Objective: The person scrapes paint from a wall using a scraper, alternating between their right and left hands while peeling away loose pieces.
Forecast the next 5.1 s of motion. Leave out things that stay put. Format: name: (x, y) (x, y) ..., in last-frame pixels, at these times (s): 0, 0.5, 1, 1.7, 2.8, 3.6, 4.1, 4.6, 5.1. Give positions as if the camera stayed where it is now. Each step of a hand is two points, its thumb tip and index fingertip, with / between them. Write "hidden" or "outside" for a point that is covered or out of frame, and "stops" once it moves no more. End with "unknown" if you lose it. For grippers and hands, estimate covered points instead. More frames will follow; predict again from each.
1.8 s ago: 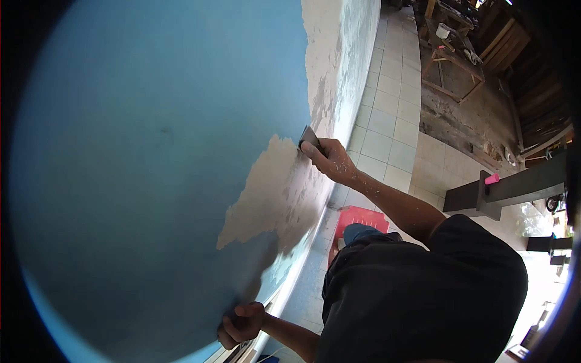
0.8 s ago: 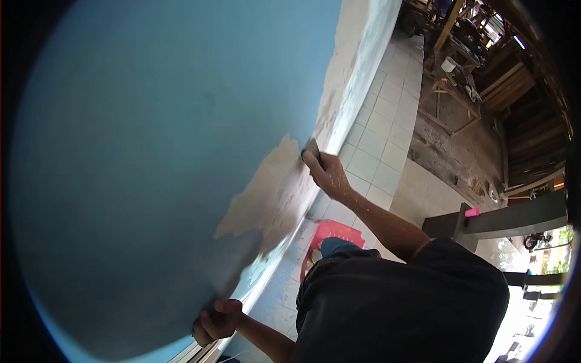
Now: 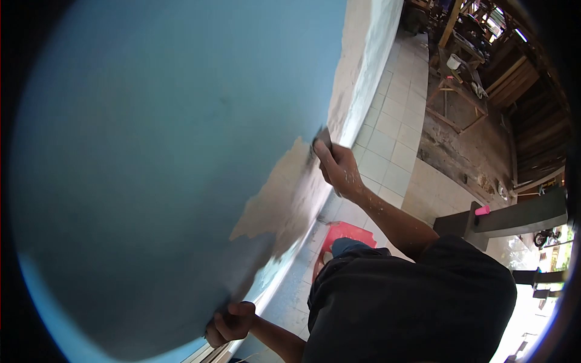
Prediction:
metal paint scraper: (324, 139) (324, 147) (323, 137) (324, 135) (325, 125) (325, 132) (323, 134) (322, 127) (324, 140)
right hand: (316, 145)/(318, 167) (315, 150)/(320, 166) (316, 146)/(320, 166) (316, 141)/(320, 162) (316, 135)/(321, 161) (315, 134)/(320, 161) (314, 142)/(320, 165) stops

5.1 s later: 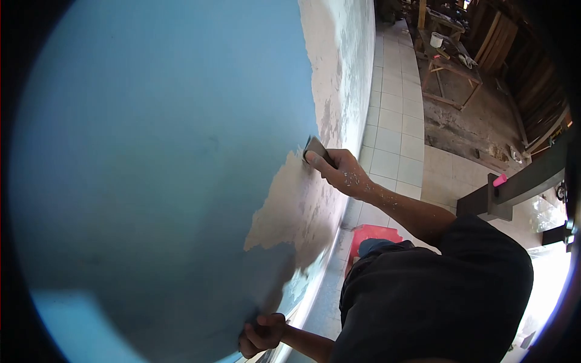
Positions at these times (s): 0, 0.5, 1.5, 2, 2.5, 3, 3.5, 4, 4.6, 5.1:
metal paint scraper: (317, 149) (312, 136) (313, 150) (313, 144) (314, 140) (322, 155) (326, 158) stops
left hand: (257, 319)/(243, 328) (256, 320)/(243, 328) (257, 321)/(243, 327) (256, 321)/(243, 327) (257, 321)/(244, 328) (256, 320)/(244, 327) (257, 320)/(244, 328) (253, 318)/(242, 328) (253, 293)/(228, 283) (283, 233)/(278, 223)
right hand: (307, 153)/(319, 174) (306, 146)/(317, 169) (302, 156)/(316, 178) (306, 150)/(317, 174) (307, 150)/(318, 173) (313, 160)/(323, 181) (319, 161)/(327, 176) (321, 168)/(331, 182) (322, 168)/(327, 178) (323, 165)/(329, 177)

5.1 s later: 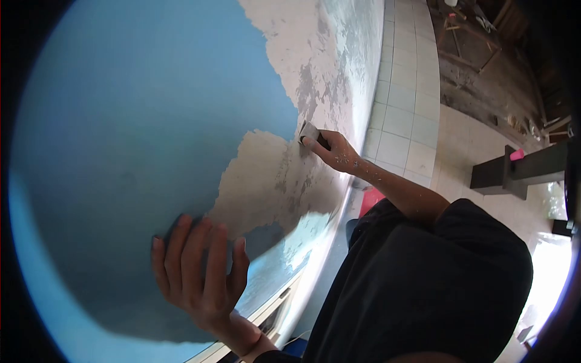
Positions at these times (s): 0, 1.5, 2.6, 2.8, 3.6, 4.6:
metal paint scraper: (311, 132) (308, 122) (307, 123) (301, 114) (308, 127) (302, 125)
left hand: (230, 237)/(221, 229) (234, 228)/(220, 211) (237, 228)/(218, 209) (238, 228)/(220, 209) (238, 226)/(219, 209) (231, 228)/(216, 213)
right hand: (304, 139)/(315, 150) (301, 132)/(317, 147) (297, 130)/(311, 146) (293, 123)/(308, 141) (299, 135)/(314, 150) (296, 133)/(311, 148)

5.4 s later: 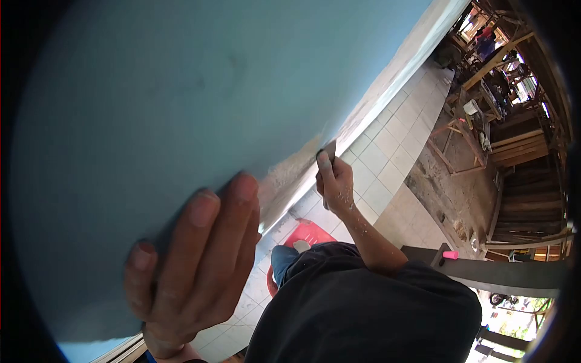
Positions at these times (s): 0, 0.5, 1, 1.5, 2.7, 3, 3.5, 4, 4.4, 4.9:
metal paint scraper: (330, 152) (323, 161) (326, 154) (327, 153) (334, 145) (335, 143) (338, 141) (331, 148) (329, 151) (336, 141)
left hand: (246, 236)/(249, 210) (250, 237)/(249, 210) (262, 239)/(251, 212) (255, 237)/(250, 207) (263, 239)/(247, 209) (256, 236)/(250, 206) (256, 241)/(250, 211) (188, 295)/(173, 293) (173, 296)/(140, 305) (174, 299)/(143, 303)
right hand: (319, 156)/(319, 176) (313, 163)/(312, 182) (318, 158)/(315, 179) (321, 159)/(316, 179) (328, 153)/(320, 174) (328, 150)/(319, 170) (328, 143)/(320, 166) (321, 153)/(319, 172) (320, 151)/(320, 171) (329, 143)/(329, 170)

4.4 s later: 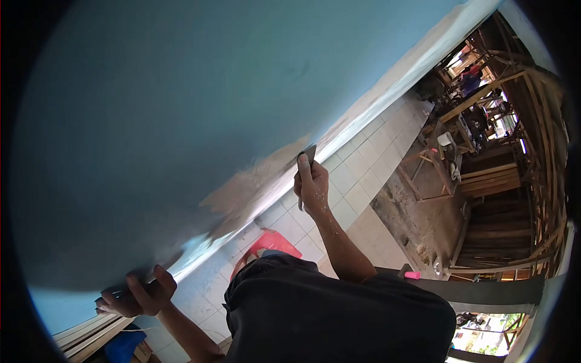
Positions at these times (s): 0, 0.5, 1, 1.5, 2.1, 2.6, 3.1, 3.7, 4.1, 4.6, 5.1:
metal paint scraper: (309, 155) (316, 146) (319, 145) (314, 149) (313, 150) (322, 139) (323, 145) (321, 144) (318, 140) (310, 163) (311, 154)
left hand: (155, 266)/(123, 270) (156, 270)/(125, 269) (154, 273)/(125, 272) (155, 271)/(124, 268) (160, 272)/(130, 272) (161, 275)/(131, 276) (161, 275)/(131, 276) (157, 273)/(128, 274) (162, 274)/(132, 272) (209, 230)/(208, 218) (210, 230)/(207, 218)
right hand: (302, 154)/(299, 172) (311, 147)/(307, 170) (314, 143)/(310, 170) (313, 144)/(308, 169) (308, 149)/(293, 166) (319, 146)/(303, 167) (317, 147)/(305, 169) (316, 147)/(301, 167) (314, 147)/(299, 166) (305, 160)/(296, 178) (307, 156)/(299, 177)

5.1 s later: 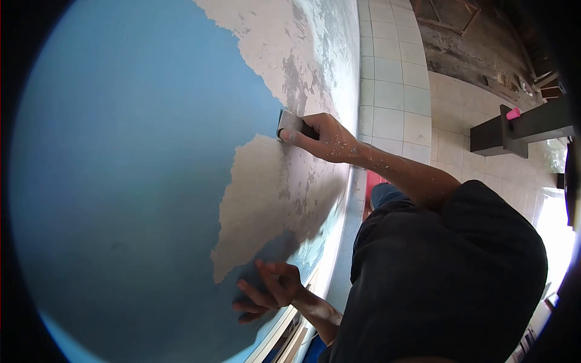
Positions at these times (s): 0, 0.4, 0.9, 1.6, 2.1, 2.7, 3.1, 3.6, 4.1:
metal paint scraper: (292, 124) (300, 126) (298, 118) (291, 112) (293, 113) (303, 123) (300, 124) (302, 125) (292, 116)
right hand: (286, 136)/(309, 148) (292, 136)/(312, 149) (289, 130)/(309, 142) (281, 124)/(303, 138) (280, 120)/(297, 135) (291, 132)/(307, 142) (291, 135)/(308, 145) (288, 133)/(306, 145) (285, 129)/(305, 141)

